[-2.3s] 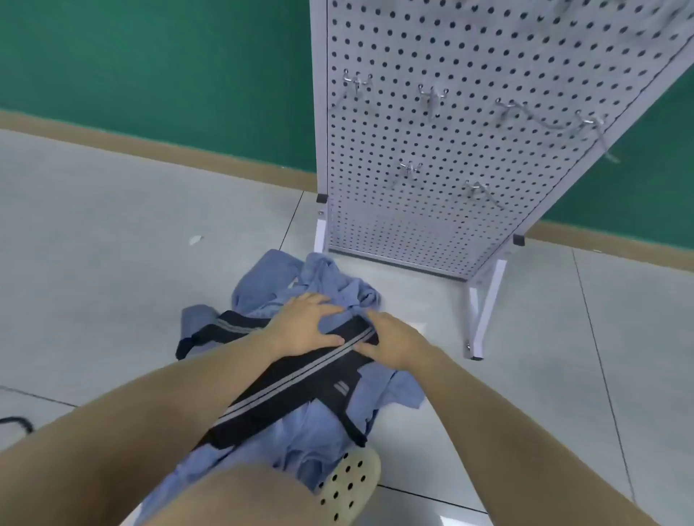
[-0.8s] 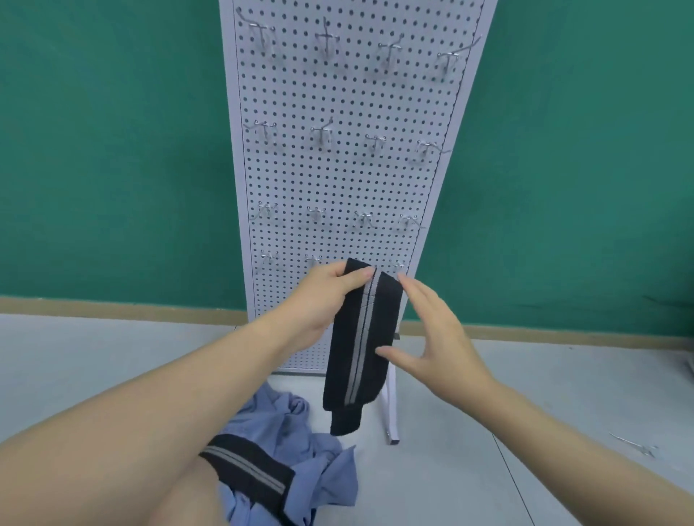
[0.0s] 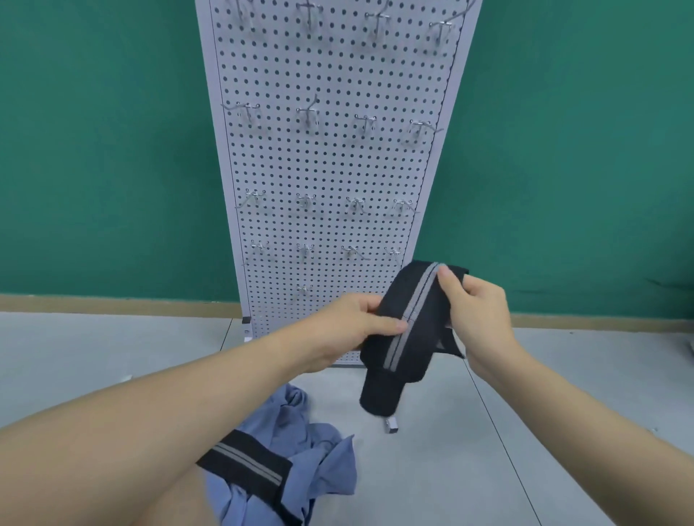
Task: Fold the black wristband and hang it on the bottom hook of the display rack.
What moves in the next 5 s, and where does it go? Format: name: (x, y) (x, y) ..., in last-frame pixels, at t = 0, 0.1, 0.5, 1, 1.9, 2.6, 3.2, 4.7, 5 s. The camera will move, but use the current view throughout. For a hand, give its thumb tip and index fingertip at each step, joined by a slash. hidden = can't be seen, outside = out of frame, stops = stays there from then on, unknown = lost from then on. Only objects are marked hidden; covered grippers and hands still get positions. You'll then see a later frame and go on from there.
black wristband with grey stripes: (414, 309) (406, 313) (401, 308) (408, 299) (411, 310) (385, 289) (406, 320) (364, 331) (356, 318)
left hand: (403, 327)/(413, 320) (396, 302)/(404, 302) (406, 286)/(416, 284) (400, 288)/(401, 277) (427, 308)/(382, 309) (377, 254)/(386, 246) (367, 285)/(395, 273) (341, 300)/(344, 306) (343, 297)/(346, 291)
right hand: (441, 266)/(433, 294) (455, 274)/(443, 297) (412, 316)/(398, 313) (437, 265)/(438, 295) (419, 269)/(407, 277) (393, 323)/(381, 338) (415, 283)/(393, 287) (380, 337)/(373, 341) (382, 339)/(371, 326)

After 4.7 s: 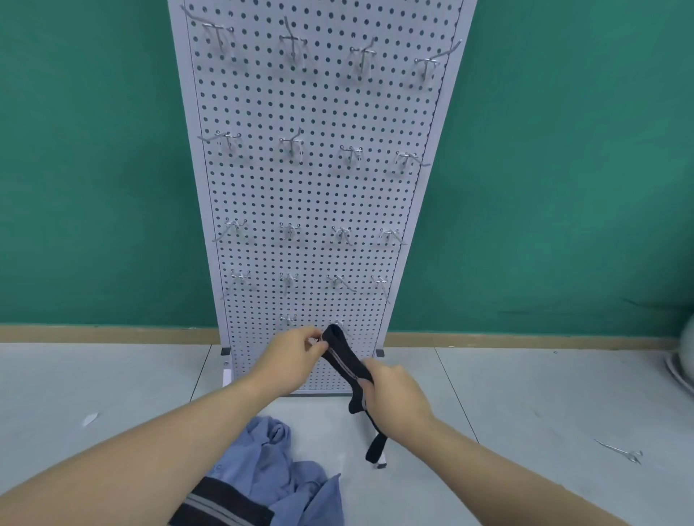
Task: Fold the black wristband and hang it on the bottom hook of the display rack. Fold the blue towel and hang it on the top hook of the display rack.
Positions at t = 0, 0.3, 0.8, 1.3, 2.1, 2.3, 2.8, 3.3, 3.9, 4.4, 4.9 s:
black wristband with grey stripes: (350, 367) (341, 349) (362, 342) (350, 349) (331, 365) stops
blue towel: (264, 445) (264, 445) (264, 445) (264, 445) (264, 445) (264, 445) (232, 429) (278, 347) (338, 331) (357, 358) (363, 346)
left hand: (326, 338)/(329, 343) (328, 332)/(331, 324) (354, 331)/(354, 316) (340, 348)/(343, 325) (237, 358)/(249, 341) (205, 372)/(224, 354) (236, 379)/(257, 363) (283, 344)/(268, 350) (327, 278)/(333, 292) (339, 314)/(337, 324) (315, 272)/(316, 292)
right hand: (367, 377)/(360, 380) (369, 376)/(357, 362) (378, 367)/(371, 356) (360, 372)/(357, 364) (288, 405)/(290, 401) (245, 458)/(258, 444) (251, 385)/(250, 394) (330, 267)/(327, 272) (336, 328)/(342, 336) (387, 306)/(394, 335) (420, 309)/(418, 333)

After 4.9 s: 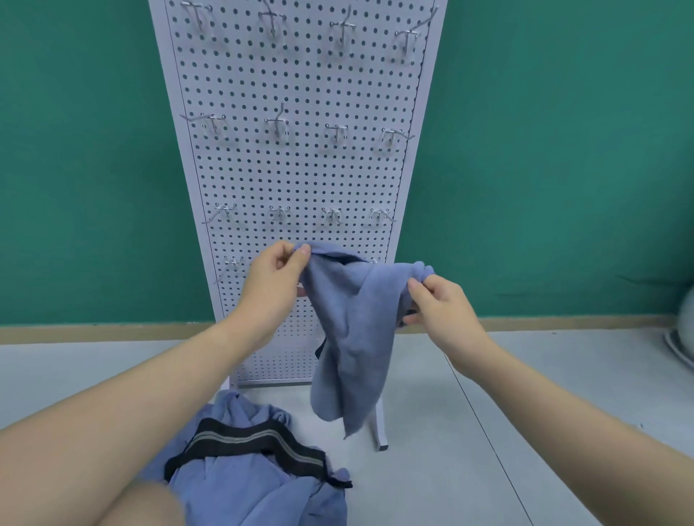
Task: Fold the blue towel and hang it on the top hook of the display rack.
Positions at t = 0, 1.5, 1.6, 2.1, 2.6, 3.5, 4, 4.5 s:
blue towel: (356, 320) (372, 356) (371, 360) (361, 322) (348, 336) (381, 331) (389, 330) (364, 345)
left hand: (304, 246)/(306, 265) (380, 308)/(383, 290) (375, 304)/(380, 293) (343, 278)/(344, 290) (341, 295)/(346, 288) (299, 274)/(317, 286) (295, 305)/(302, 298) (259, 270)/(273, 299)
right hand: (411, 280)/(410, 305) (376, 301)/(372, 299) (375, 299)/(372, 299) (419, 262)/(408, 272) (392, 274)/(374, 282) (457, 253)/(450, 287) (479, 261)/(465, 282) (472, 259)/(456, 291)

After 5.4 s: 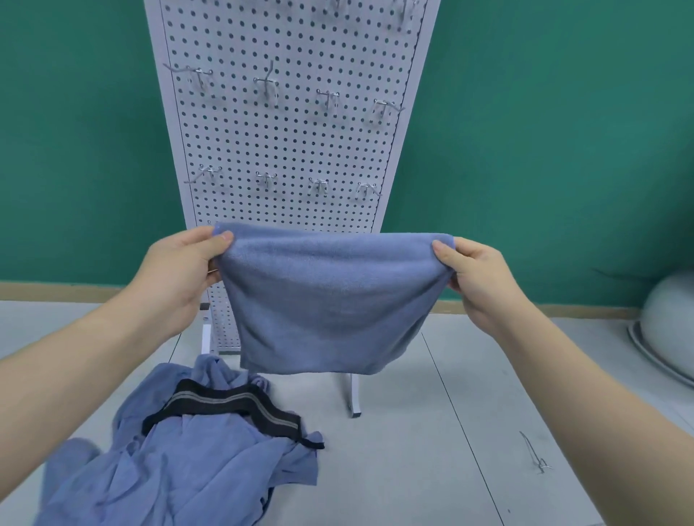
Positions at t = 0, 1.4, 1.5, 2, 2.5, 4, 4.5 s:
blue towel: (329, 297) (347, 318) (338, 319) (318, 323) (326, 349) (337, 338) (358, 334)
left hand: (229, 237)/(236, 232) (256, 276)/(259, 282) (247, 266)/(249, 271) (238, 247)/(234, 259) (312, 263)/(311, 279) (333, 256)/(321, 266) (339, 279)/(343, 280)
right hand: (435, 247)/(423, 248) (446, 251)/(446, 247) (439, 265)/(431, 262) (409, 276)/(420, 285) (356, 274)/(367, 296) (362, 252)/(358, 270) (392, 230)/(380, 253)

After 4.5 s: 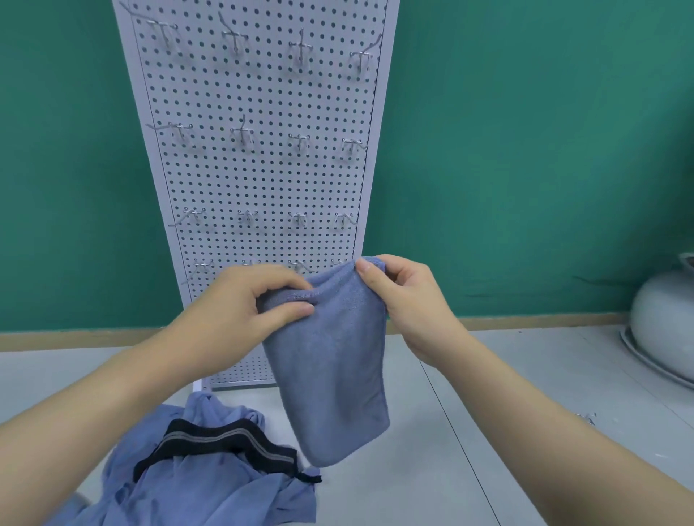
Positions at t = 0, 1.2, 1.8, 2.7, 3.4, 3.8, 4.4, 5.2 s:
blue towel: (331, 358) (304, 325) (306, 324) (313, 318) (333, 316) (400, 283) (372, 304) (331, 307)
left hand: (310, 307)/(313, 307) (291, 271)/(282, 254) (313, 269)/(314, 263) (321, 284)/(325, 273) (331, 339)/(331, 336) (346, 338)/(336, 355) (360, 334)/(362, 309) (334, 277)/(347, 268)
right hand: (357, 257)/(350, 279) (321, 255)/(315, 265) (312, 241)/(292, 255) (324, 228)/(312, 230) (357, 225)/(343, 234) (455, 207)/(440, 214) (407, 226)/(395, 242) (361, 311)/(365, 241)

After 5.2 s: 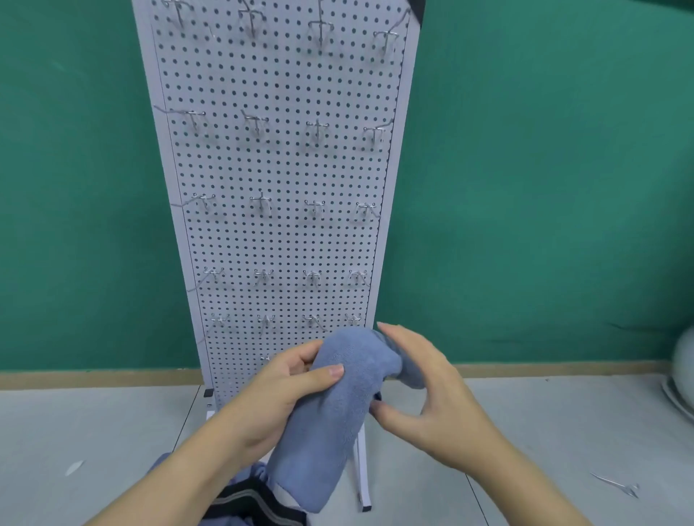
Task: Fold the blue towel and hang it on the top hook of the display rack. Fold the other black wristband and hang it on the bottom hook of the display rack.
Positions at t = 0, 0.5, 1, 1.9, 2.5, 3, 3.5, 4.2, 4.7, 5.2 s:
blue towel: (338, 403) (366, 348) (380, 188) (408, 11) (396, 78) (391, 86) (395, 85) (395, 85) (395, 85) hidden
left hand: (343, 370)/(357, 353) (354, 319)/(359, 302) (358, 156)/(373, 116) outside (367, 44)/(401, 11) (359, 40)/(373, 18) (292, 83)/(292, 29) (227, 312)/(225, 277) (231, 422)/(230, 400) (229, 498)/(233, 477)
right hand: (370, 403)/(375, 328) (388, 325)/(372, 312) (379, 144)/(392, 154) outside (413, 44)/(419, 61) (419, 52)/(424, 31) (353, 72)/(353, 26) (287, 284)/(291, 254) (299, 399)/(301, 375) (266, 486)/(271, 464)

